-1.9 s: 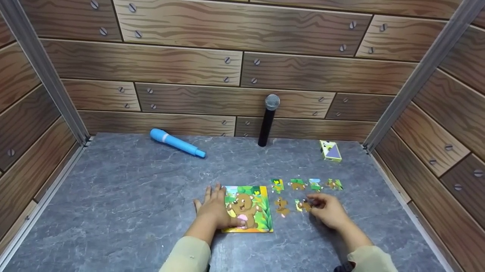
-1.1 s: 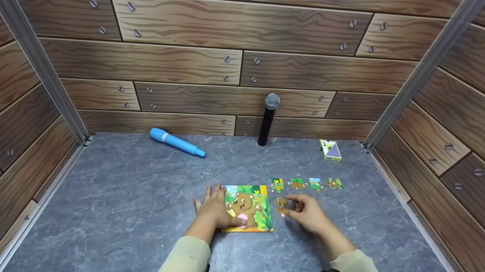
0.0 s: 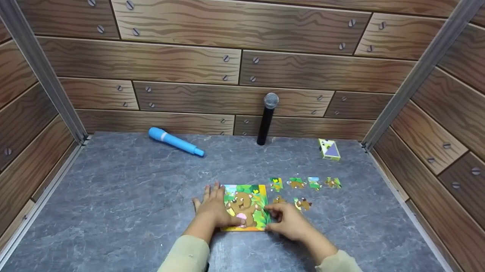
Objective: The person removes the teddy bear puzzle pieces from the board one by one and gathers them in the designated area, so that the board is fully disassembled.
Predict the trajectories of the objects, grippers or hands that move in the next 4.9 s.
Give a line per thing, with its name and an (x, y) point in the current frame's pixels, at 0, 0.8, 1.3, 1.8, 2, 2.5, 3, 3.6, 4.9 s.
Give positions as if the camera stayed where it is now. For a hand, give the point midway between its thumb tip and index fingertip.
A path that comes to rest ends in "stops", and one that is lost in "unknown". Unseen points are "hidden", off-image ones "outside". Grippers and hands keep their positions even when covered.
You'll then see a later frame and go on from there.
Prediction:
green leaf puzzle piece: (261, 221) (260, 221) (259, 220) (259, 220) (260, 220) (261, 220) (265, 215) (284, 205) (323, 198)
right hand: (270, 220) (268, 223) (268, 223) (269, 222) (269, 222) (270, 223) (275, 218) (294, 209) (332, 202)

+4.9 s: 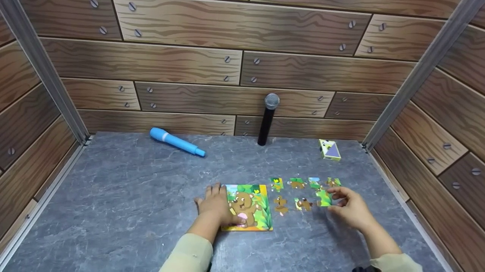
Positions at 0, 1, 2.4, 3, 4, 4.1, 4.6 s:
right hand: (332, 202) (334, 206) (333, 205) (333, 204) (270, 210) (267, 212) (258, 218)

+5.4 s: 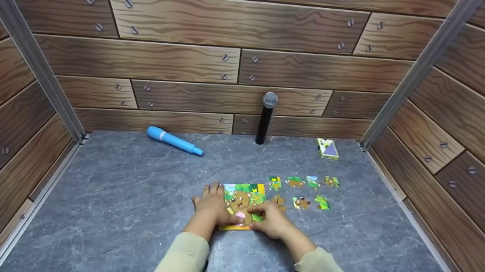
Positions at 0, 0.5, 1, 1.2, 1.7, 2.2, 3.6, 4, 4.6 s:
pink and brown puzzle piece: (245, 219) (245, 219) (243, 219) (243, 219) (243, 219) (242, 219) (243, 218) (247, 215) (261, 211)
right hand: (255, 219) (255, 220) (255, 220) (255, 220) (255, 220) (255, 220) (258, 220) (260, 216) (272, 210)

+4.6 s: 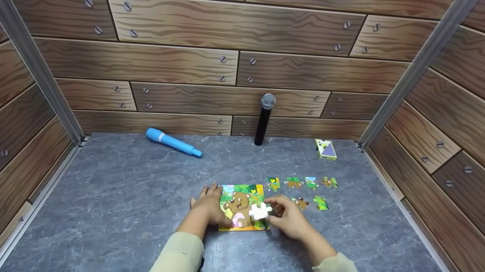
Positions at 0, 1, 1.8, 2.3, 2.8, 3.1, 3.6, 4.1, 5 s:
pink and brown puzzle piece: (260, 212) (298, 202) (326, 199) (340, 199) stops
right hand: (271, 211) (309, 204) (337, 201) (349, 201) (351, 202) stops

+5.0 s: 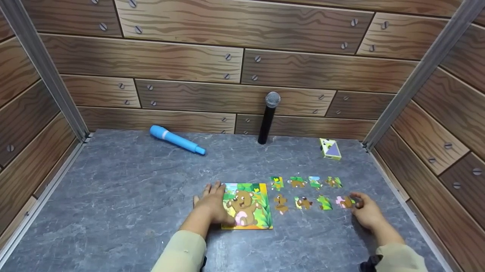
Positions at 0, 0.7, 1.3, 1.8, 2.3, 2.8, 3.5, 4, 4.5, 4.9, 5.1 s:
right hand: (357, 203) (354, 201) (317, 191) (286, 198) (254, 209) (248, 215) (246, 220) stops

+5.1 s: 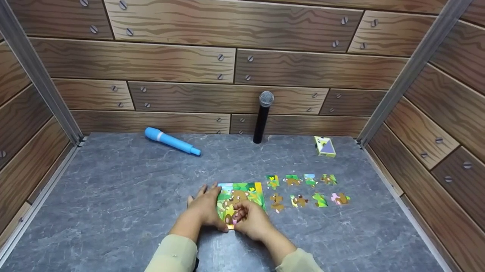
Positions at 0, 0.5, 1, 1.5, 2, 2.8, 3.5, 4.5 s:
yellow puzzle piece with bear paw: (229, 216) (229, 215) (228, 215) (230, 213) (234, 213) (257, 213) (273, 220) (281, 225)
right hand: (243, 220) (243, 220) (241, 220) (243, 218) (246, 216) (267, 217) (283, 224) (290, 229)

